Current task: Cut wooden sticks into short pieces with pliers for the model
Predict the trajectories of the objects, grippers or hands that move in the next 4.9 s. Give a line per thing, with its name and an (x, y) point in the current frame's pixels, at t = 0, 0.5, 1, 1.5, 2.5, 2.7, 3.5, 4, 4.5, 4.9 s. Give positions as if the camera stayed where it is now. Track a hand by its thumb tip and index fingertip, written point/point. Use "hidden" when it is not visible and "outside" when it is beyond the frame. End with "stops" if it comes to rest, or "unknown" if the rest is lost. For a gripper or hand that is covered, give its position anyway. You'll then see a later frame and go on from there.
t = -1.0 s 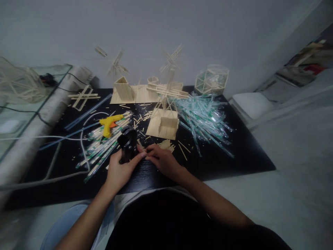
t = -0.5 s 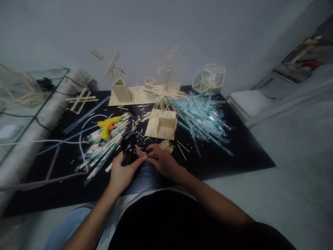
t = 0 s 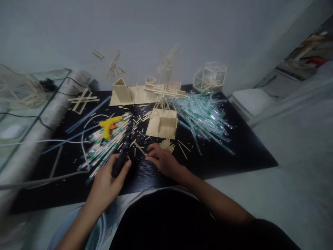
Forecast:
black cutting pliers: (122, 157) (128, 162) (135, 161) (136, 161) (135, 160) (130, 159) (124, 166) (135, 165) (136, 152) (146, 126)
thin wooden stick: (140, 149) (141, 148) (139, 148) (140, 149) (138, 146) (132, 144) (129, 151) hidden hidden hidden
left hand: (130, 163)/(126, 160) (121, 171)/(117, 160) (126, 170)/(125, 161) (124, 171)/(126, 166) (117, 172)/(124, 168) (115, 171)/(119, 164) (127, 167)/(124, 176) (139, 163)/(131, 174) (142, 155)/(137, 160) (152, 137)/(147, 137)
right hand: (147, 159)/(147, 151) (147, 159)/(147, 146) (150, 159)/(146, 146) (150, 159)/(147, 146) (148, 158)/(146, 146) (146, 160)/(145, 149) (139, 165)/(139, 167) (150, 161)/(151, 170) (162, 155)/(161, 153) (168, 146)/(168, 141)

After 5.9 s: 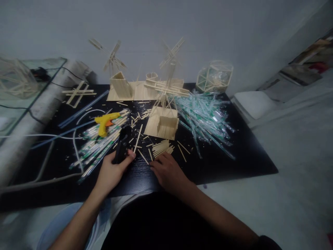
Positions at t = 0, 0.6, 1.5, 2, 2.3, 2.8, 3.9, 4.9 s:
black cutting pliers: (122, 144) (137, 165) (126, 161) (134, 159) (130, 154) (134, 146) (132, 161) (135, 159)
thin wooden stick: (138, 139) (150, 163) (143, 151) (149, 149) (151, 151) (144, 156) (141, 150) (140, 149)
left hand: (136, 153)/(131, 156) (144, 174)/(142, 175) (139, 167)/(137, 168) (146, 167)/(144, 168) (141, 161)/(139, 159) (145, 156)/(142, 152) (121, 169)/(123, 158) (115, 167)/(123, 160)
right hand: (152, 168)/(150, 168) (153, 161)/(150, 161) (147, 159)/(145, 163) (145, 163)/(144, 159) (147, 158)/(148, 159) (146, 158)/(142, 160) (149, 160)/(146, 143) (149, 159)/(146, 147)

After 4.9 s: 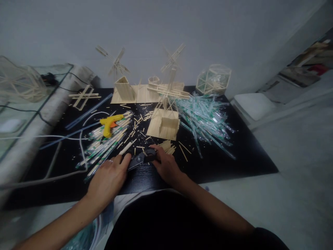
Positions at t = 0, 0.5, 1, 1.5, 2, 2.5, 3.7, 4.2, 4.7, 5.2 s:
black cutting pliers: (138, 160) (133, 162) (135, 169) (136, 166) (114, 143) (128, 131) (133, 130) (136, 126) (136, 121) (138, 118)
flat pale wooden strip: (124, 149) (124, 149) (124, 149) (124, 149) (124, 149) hidden (127, 155) (124, 160) stops
left hand: (119, 167)/(126, 161) (134, 164)/(129, 165) (145, 166)/(137, 173) (144, 165)/(131, 173) (119, 142)/(112, 149) (130, 136)/(119, 137) (139, 127)/(138, 130) (142, 132)/(132, 141) (136, 127)/(129, 137) (113, 123)/(105, 130)
right hand: (151, 160)/(148, 148) (167, 146)/(171, 143) (159, 151)/(156, 156) (160, 152)/(164, 154) (172, 135)/(173, 137) (177, 138)/(177, 136) (190, 139)/(189, 140) stops

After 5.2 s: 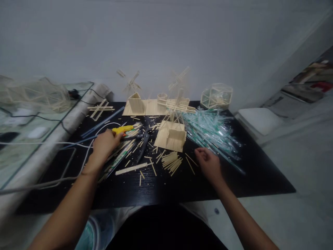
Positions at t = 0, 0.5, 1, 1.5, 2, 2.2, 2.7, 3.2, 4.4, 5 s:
yellow hot glue gun: (120, 131) (122, 119) (139, 151) (141, 129) (148, 142) (147, 143) (147, 143) (148, 144) (146, 143) (144, 141)
left hand: (124, 133)/(116, 139) (123, 127)/(119, 127) (146, 159)/(147, 164) (150, 139)/(149, 139) (153, 149)/(154, 151) (154, 149)/(153, 151) (155, 150)/(152, 152) (155, 149)/(154, 152) (154, 148)/(151, 152) (151, 146)/(149, 150)
right hand: (195, 151)/(195, 152) (196, 150)/(196, 152) (196, 152)/(196, 152) (194, 151)/(194, 151) (190, 156)/(192, 149) (179, 159)/(181, 155) (172, 157)/(178, 156) (175, 171)/(169, 163) (174, 155)/(171, 156) (169, 170)/(167, 165)

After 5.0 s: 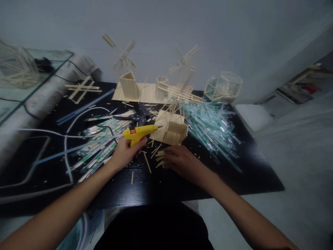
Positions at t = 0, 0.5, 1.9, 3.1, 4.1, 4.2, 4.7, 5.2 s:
bunch of short wooden sticks: (162, 157) (161, 150) (170, 139) (171, 145) stops
right hand: (165, 166)/(163, 160) (163, 157)/(163, 155) (174, 141)/(176, 144) (168, 172)/(172, 169) (176, 153)/(176, 153) (178, 152)/(176, 151) (174, 155)/(176, 155) (173, 156)/(170, 157)

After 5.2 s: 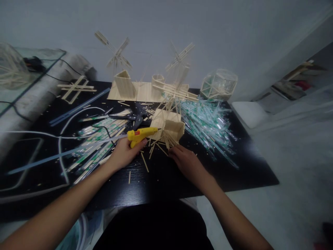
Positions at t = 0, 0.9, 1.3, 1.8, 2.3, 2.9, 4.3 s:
right hand: (171, 155)/(168, 155) (169, 148)/(166, 147) (170, 148)/(167, 148) (165, 147)/(162, 147) (166, 151)/(162, 151) (167, 158)/(167, 160) (176, 142)/(174, 138)

